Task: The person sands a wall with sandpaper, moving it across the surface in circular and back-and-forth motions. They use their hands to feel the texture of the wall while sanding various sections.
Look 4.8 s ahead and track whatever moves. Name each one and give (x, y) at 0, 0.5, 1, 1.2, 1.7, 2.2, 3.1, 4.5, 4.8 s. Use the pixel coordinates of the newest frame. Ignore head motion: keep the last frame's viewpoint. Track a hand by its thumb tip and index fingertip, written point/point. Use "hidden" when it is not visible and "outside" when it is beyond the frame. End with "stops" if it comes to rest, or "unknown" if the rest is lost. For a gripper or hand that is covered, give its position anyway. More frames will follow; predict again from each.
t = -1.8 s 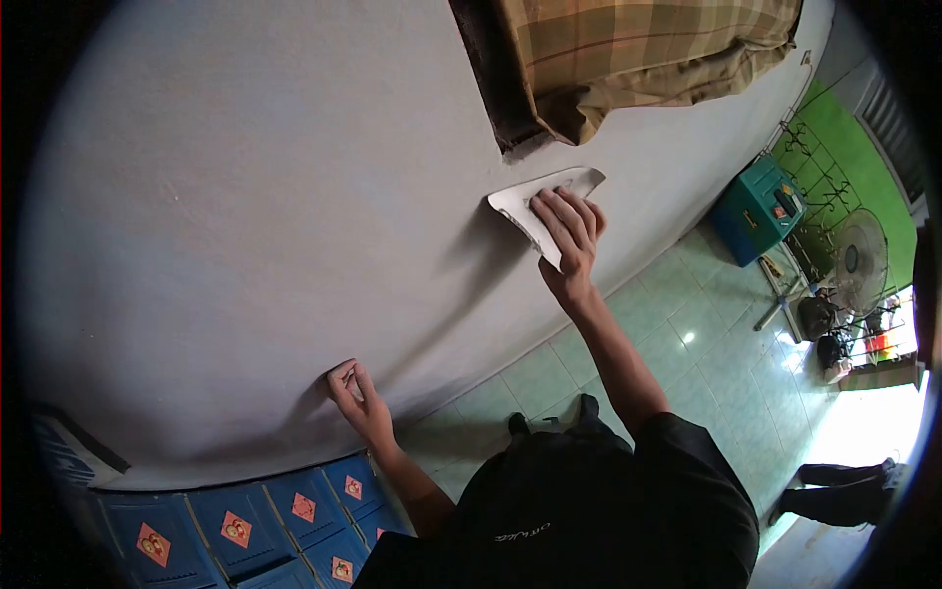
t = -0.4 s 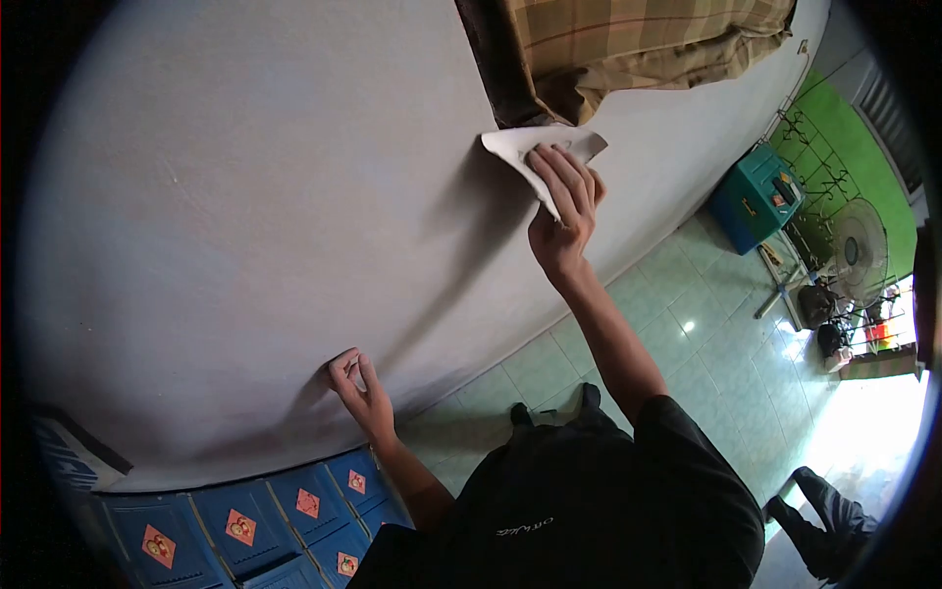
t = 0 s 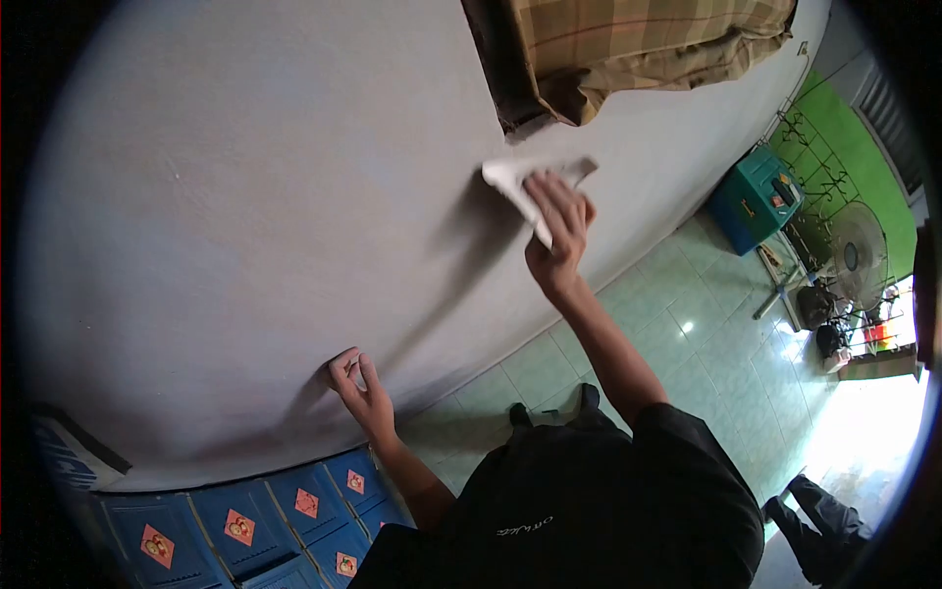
white-backed sandpaper sheet: (536, 188) (517, 188) (477, 237) (433, 206) (398, 260) (302, 272) (311, 346) (329, 363) (321, 363)
left hand: (363, 355)/(356, 351) (364, 356)/(355, 351) (367, 357)/(356, 349) (366, 359)/(355, 349) (358, 370)/(350, 357) (328, 399)/(316, 387) (297, 428)/(266, 424) (307, 427)/(267, 423) (310, 425)/(266, 423)
right hand: (527, 207)/(529, 180) (500, 212)/(508, 180) (455, 258)/(465, 223) (418, 242)/(422, 200) (384, 283)/(379, 249) (303, 306)/(287, 269) (325, 358)/(297, 342) (329, 372)/(319, 355) (324, 370)/(310, 356)

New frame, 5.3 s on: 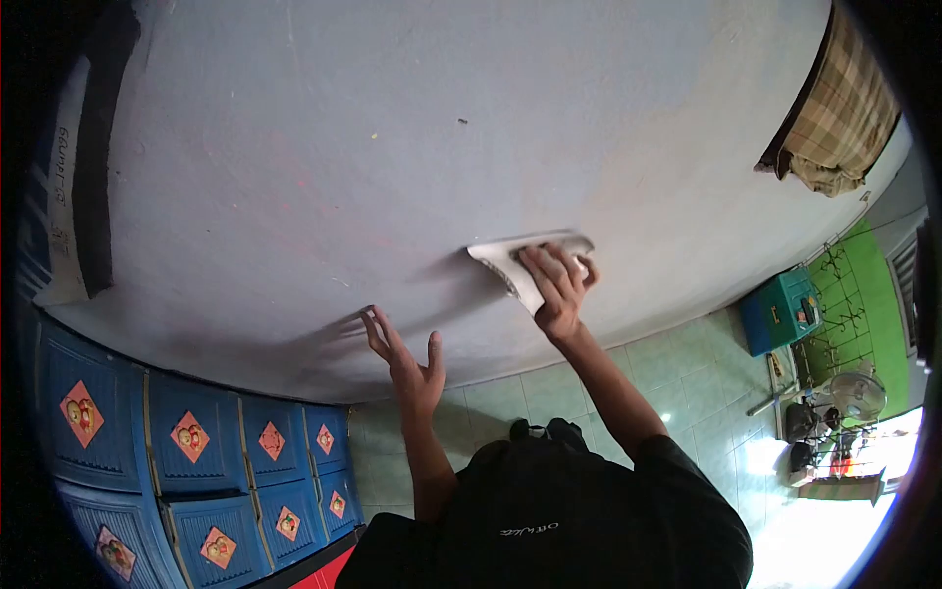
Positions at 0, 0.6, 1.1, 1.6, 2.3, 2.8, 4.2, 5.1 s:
white-backed sandpaper sheet: (528, 262) (546, 220) (529, 261) (540, 267) (593, 231) (609, 208) (553, 295) (590, 291)
left hand: (436, 331)/(374, 306) (445, 329)/(377, 306) (447, 328)/(379, 304) (457, 318)/(377, 303) (448, 311)/(377, 305) (442, 314)/(376, 304) (442, 309)/(379, 304) (455, 291)/(381, 308)
right hand: (526, 272)/(525, 251) (528, 240)/(543, 209) (526, 272)/(526, 249) (529, 273)/(535, 249) (567, 242)/(585, 216) (589, 219)/(607, 194) (541, 302)/(549, 282) (569, 297)/(586, 279)

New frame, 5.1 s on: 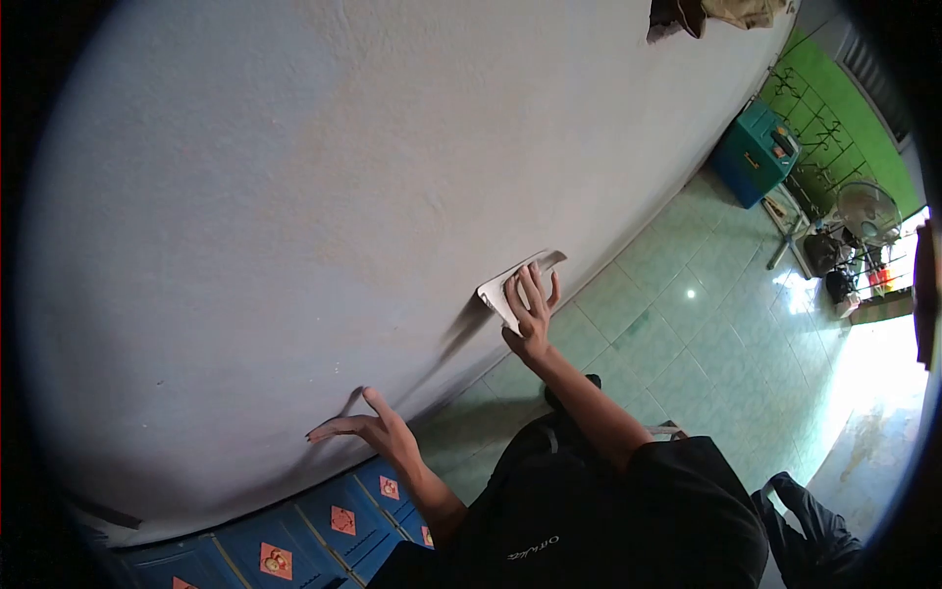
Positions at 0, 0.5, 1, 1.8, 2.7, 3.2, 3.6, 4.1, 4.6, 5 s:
white-backed sandpaper sheet: (518, 284) (555, 239) (589, 214) (644, 181) (685, 90) (665, 106) (669, 82) (649, 121) stops
left hand: (364, 384)/(318, 427) (362, 381)/(357, 386) (361, 378)/(365, 380) (354, 383)/(360, 382) (356, 378)/(356, 378) (361, 367)/(357, 368) (350, 376)/(315, 407) (551, 281)/(516, 271) (562, 269)/(535, 256) (567, 256)/(538, 245)
right hand: (499, 302)/(506, 276) (535, 260)/(538, 232) (566, 231)/(580, 202) (646, 166)/(618, 171) (670, 101)/(661, 114) (647, 136)/(656, 96) (664, 105)/(660, 72) (648, 147)/(643, 105) (648, 142)/(638, 111) (643, 146)/(634, 108)

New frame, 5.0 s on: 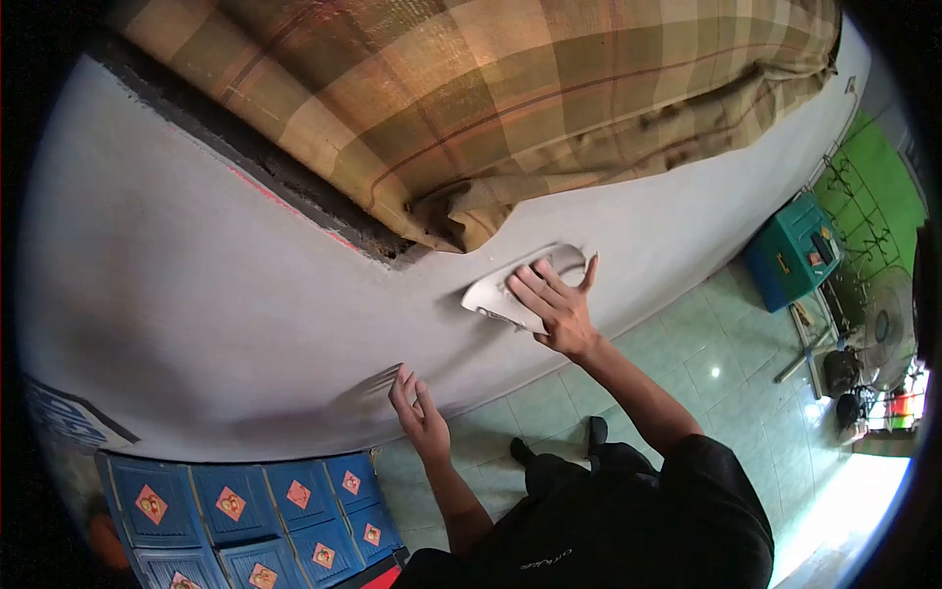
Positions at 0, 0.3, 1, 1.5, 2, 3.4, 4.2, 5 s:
white-backed sandpaper sheet: (524, 286) (511, 276) (500, 261) (550, 271) (535, 263) (485, 300) (535, 329) (545, 321)
left hand: (419, 383)/(403, 368) (415, 375)/(401, 363) (429, 381)/(417, 367) (443, 378)/(432, 364) (429, 368)/(421, 357) (415, 360)/(421, 355) (402, 370)/(413, 357) (404, 356)/(410, 353)
right hand: (521, 301)/(502, 270) (520, 301)/(494, 265) (519, 294)/(487, 252) (554, 292)/(532, 256) (541, 280)/(521, 249) (496, 317)/(476, 287) (553, 333)/(532, 320) (552, 327)/(538, 311)

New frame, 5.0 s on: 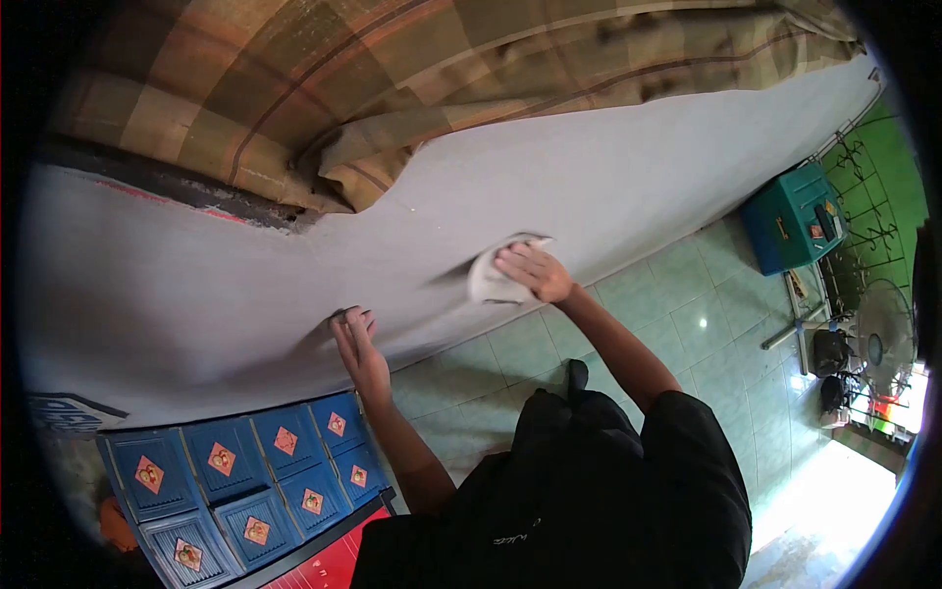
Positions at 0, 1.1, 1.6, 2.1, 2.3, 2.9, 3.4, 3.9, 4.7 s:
white-backed sandpaper sheet: (506, 269) (521, 275) (490, 284) (444, 286) (447, 296) (471, 297) (459, 296) (460, 296) (497, 288)
left hand: (347, 312)/(357, 305) (351, 311)/(359, 305) (355, 310)/(358, 307) (354, 315)/(358, 307) (347, 323)/(357, 311) (328, 358)/(321, 339) (331, 351)/(311, 334) (341, 346)/(314, 334) unknown
right hand: (516, 276)/(498, 258) (532, 279)/(517, 262) (504, 290)/(484, 271) (452, 297)/(436, 273) (460, 306)/(441, 285) (480, 313)/(464, 286) (467, 325)/(453, 283) (471, 304)/(453, 281) (496, 303)/(490, 272)

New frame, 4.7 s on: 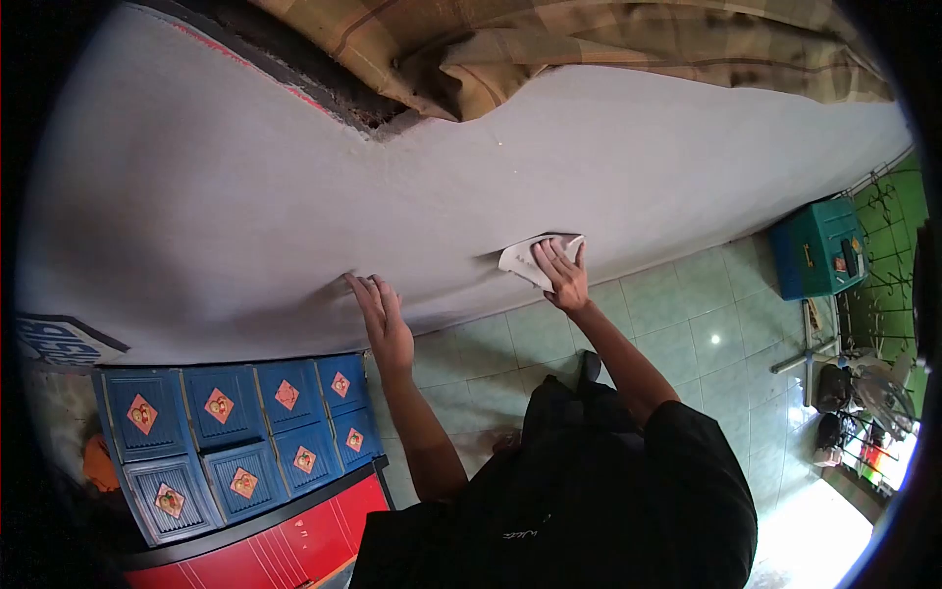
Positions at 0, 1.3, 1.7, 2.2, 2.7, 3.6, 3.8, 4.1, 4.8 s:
white-backed sandpaper sheet: (540, 258) (512, 259) (481, 250) (438, 221) (430, 229) (418, 226) (383, 185) (429, 201) (359, 221)
right hand: (537, 272)/(536, 241) (509, 272)/(512, 240) (477, 268)/(480, 232) (421, 255)/(436, 202) (424, 248)/(431, 209) (417, 260)/(381, 213) (387, 246)/(341, 197) (434, 235)/(389, 208) (373, 254)/(323, 230)

